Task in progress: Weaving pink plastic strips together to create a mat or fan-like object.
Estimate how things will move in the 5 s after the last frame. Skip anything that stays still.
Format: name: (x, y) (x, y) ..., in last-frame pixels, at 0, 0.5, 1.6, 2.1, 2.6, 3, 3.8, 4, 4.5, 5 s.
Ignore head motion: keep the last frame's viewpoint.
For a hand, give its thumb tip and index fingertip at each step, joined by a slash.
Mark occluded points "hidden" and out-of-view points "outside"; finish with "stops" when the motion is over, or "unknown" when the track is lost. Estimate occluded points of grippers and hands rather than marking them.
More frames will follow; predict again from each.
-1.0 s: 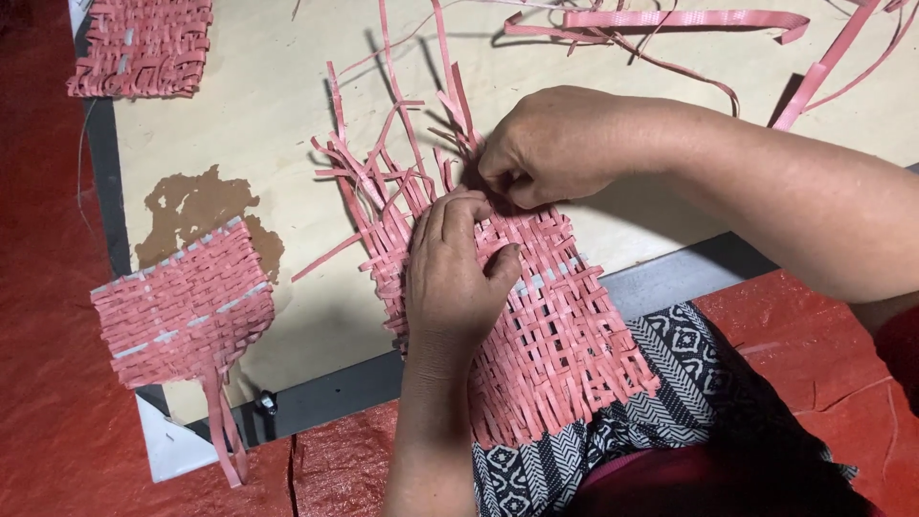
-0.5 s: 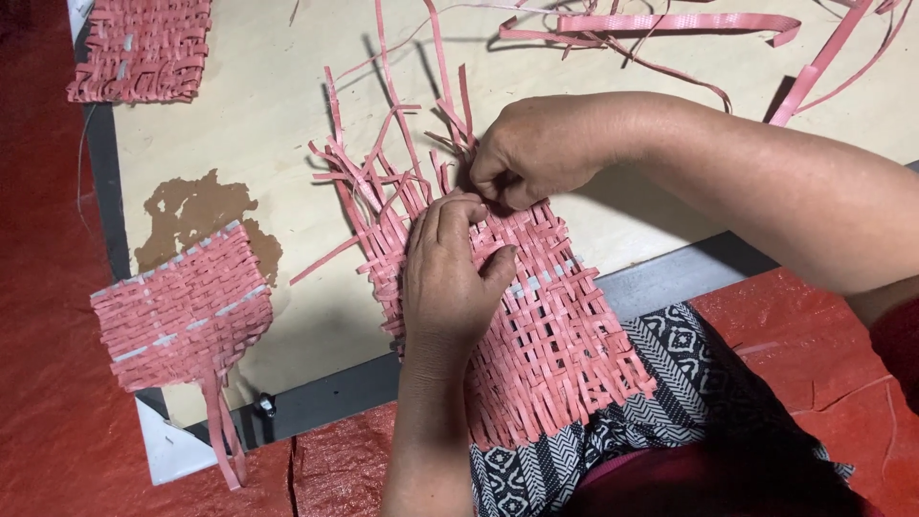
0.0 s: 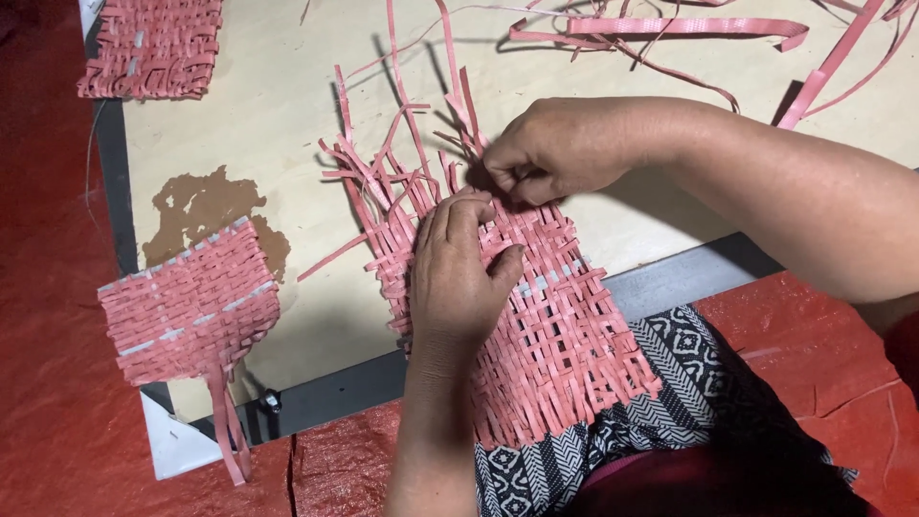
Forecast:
unfinished pink woven mat with loose strip ends: (510, 313) (508, 315) (510, 313) (510, 312) (509, 307) (497, 307) (485, 327) (504, 360) (537, 285) (517, 251)
left hand: (517, 252)/(490, 223) (510, 249)/(488, 219) (517, 251)/(491, 221) (510, 247)/(489, 217) (493, 266)/(489, 241) (658, 385)/(592, 301) (669, 333)/(505, 254) (704, 425)/(450, 324) (430, 293)/(363, 234) (380, 200)/(381, 195)
right hand: (523, 201)/(525, 202) (532, 204)/(524, 207) (525, 209)/(528, 208) (518, 198)/(518, 196) (499, 135)/(484, 116) (502, 173)/(517, 172) (508, 152)/(509, 140) (586, 160)/(583, 153) (427, 232)/(408, 205) (421, 224)/(414, 215)

